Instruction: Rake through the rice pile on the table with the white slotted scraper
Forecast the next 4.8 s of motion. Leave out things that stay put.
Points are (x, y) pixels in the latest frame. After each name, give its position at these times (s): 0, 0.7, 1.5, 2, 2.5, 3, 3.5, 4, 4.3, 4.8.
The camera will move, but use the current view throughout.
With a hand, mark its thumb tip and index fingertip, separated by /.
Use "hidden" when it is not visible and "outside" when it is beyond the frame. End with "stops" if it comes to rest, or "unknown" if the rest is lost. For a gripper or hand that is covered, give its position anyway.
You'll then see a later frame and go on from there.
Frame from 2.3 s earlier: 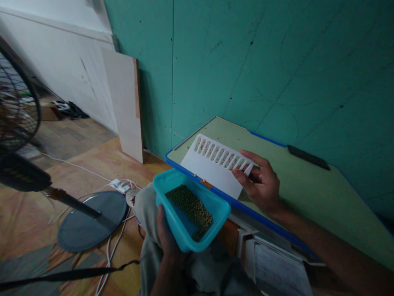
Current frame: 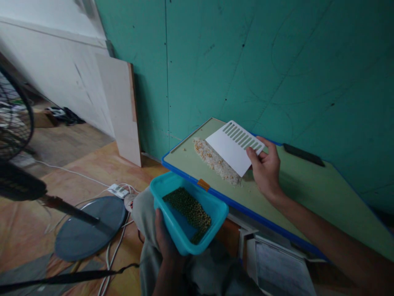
white slotted scraper: (235, 147) (230, 149) (230, 150) (231, 149) (228, 150) (234, 148) (228, 150) (226, 151) (224, 153) (228, 151)
right hand: (248, 149)/(257, 138) (245, 149)/(252, 138) (245, 150)/(251, 137) (245, 151)/(252, 137) (244, 152)/(249, 138) (249, 150)/(257, 137) (244, 152)/(250, 138) (244, 154)/(249, 139) (242, 158)/(248, 141) (244, 157)/(252, 140)

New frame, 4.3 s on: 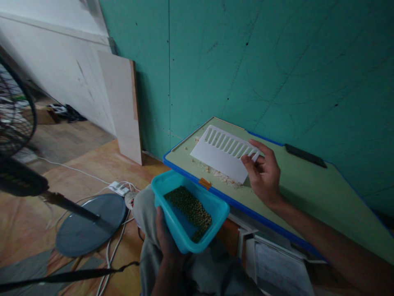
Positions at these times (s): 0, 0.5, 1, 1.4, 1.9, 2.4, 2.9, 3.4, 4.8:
white slotted scraper: (224, 154) (228, 152) (227, 150) (232, 148) (227, 152) (225, 153) (222, 156) (221, 159) (217, 164)
right hand: (242, 159)/(249, 142) (244, 158)/(253, 141) (244, 157)/(249, 141) (247, 154)/(252, 141) (244, 156)/(248, 143) (244, 158)/(247, 144) (241, 161)/(245, 147) (240, 163)/(244, 149) (237, 169)/(241, 155)

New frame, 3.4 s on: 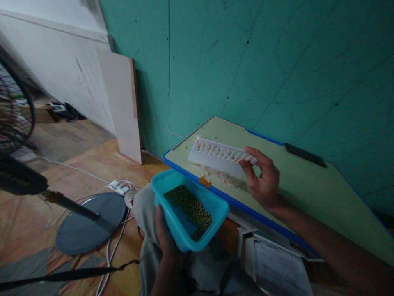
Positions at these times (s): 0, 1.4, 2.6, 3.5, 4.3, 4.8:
right hand: (240, 163)/(244, 149) (236, 169)/(241, 155) stops

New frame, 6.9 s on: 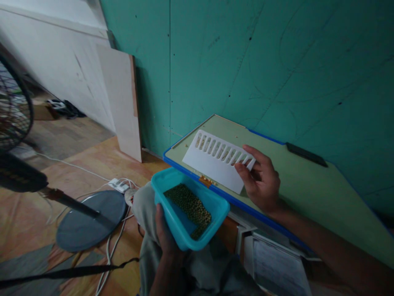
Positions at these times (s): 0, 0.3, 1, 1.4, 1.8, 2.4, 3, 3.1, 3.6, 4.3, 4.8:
white slotted scraper: (219, 160) (217, 161) (216, 162) (216, 164) (216, 162) (224, 155) (227, 153) (225, 156) (220, 158) (233, 149) (231, 150)
right hand: (236, 168)/(244, 147) (235, 169)/(242, 148) (235, 170)/(242, 148) (234, 171)/(240, 149) (234, 170)/(241, 148) (236, 160)/(245, 143) (247, 154)/(253, 140) (246, 156)/(251, 142) (240, 158)/(244, 145) (248, 149)/(256, 139) (246, 150)/(254, 139)

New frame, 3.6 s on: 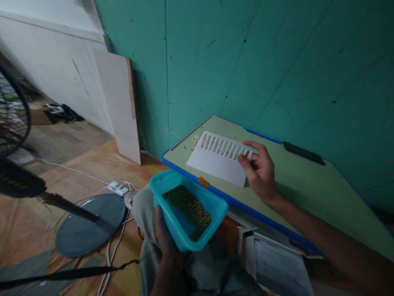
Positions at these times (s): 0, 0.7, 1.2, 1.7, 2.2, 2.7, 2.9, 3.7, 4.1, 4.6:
white slotted scraper: (219, 158) (232, 149) (230, 150) (226, 151) (224, 152) (226, 151) (225, 151) (221, 155) (220, 157) (219, 158)
right hand: (238, 157)/(242, 145) (247, 149)/(254, 139) (244, 149)/(252, 138) (242, 152)/(249, 139) (240, 154)/(246, 140) (242, 153)/(249, 139) (241, 153)/(248, 140) (239, 157)/(245, 141) (237, 158)/(242, 142) (236, 161)/(242, 144)

